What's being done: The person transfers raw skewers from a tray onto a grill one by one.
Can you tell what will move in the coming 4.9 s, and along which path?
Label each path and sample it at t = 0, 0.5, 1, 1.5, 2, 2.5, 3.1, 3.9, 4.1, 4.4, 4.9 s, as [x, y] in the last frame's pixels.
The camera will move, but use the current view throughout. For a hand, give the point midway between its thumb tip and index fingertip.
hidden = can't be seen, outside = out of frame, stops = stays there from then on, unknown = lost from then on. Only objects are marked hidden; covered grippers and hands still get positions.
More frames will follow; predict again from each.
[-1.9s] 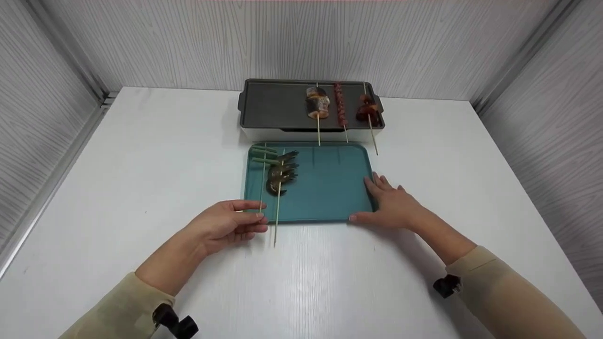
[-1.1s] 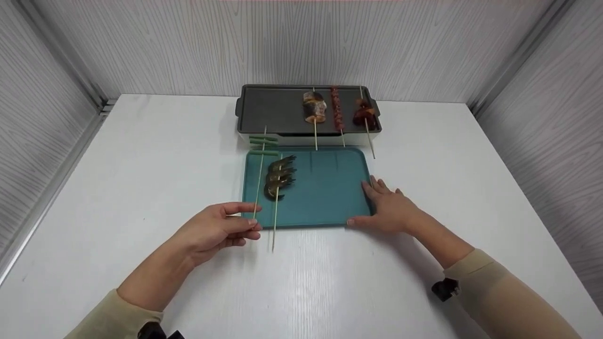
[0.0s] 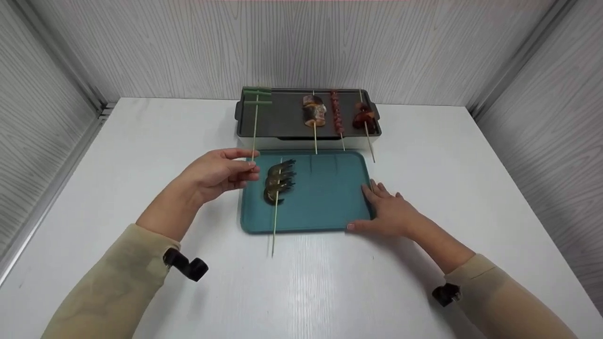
left hand: [252, 157] [253, 142] [252, 141] [250, 141] [251, 142] [247, 148] [240, 170] [258, 214] [259, 220] [262, 223] [269, 225]

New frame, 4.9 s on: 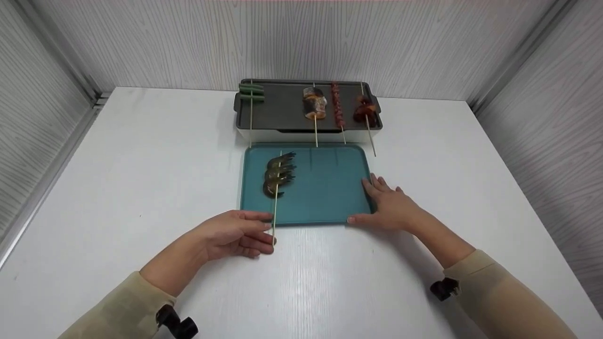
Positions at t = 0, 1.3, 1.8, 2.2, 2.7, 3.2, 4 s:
raw shrimp skewer: [278, 177] [279, 176] [279, 176] [279, 176] [278, 173] [280, 168] [283, 124]
left hand: [269, 218] [275, 219] [276, 216] [275, 216] [274, 215] [274, 215] [278, 174]

